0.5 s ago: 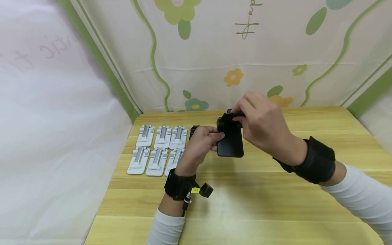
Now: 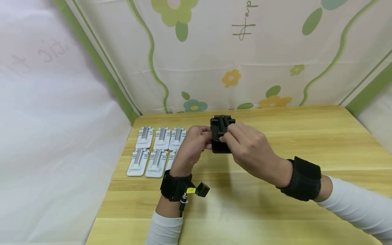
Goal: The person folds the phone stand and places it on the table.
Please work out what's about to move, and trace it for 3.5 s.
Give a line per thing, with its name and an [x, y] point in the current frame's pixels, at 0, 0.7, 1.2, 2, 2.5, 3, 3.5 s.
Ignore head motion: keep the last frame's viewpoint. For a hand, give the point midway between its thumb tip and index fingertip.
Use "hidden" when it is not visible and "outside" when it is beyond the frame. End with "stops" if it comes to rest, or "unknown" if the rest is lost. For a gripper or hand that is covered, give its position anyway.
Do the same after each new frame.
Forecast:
black folding phone stand: [222, 134] [223, 134] [223, 132] [222, 132] [221, 134] [213, 148] [205, 165]
left hand: [217, 131] [218, 132] [216, 131] [215, 125] [215, 129] [212, 141] [209, 161]
right hand: [225, 140] [225, 145] [233, 123] [228, 130] [229, 136] [220, 151] [214, 164]

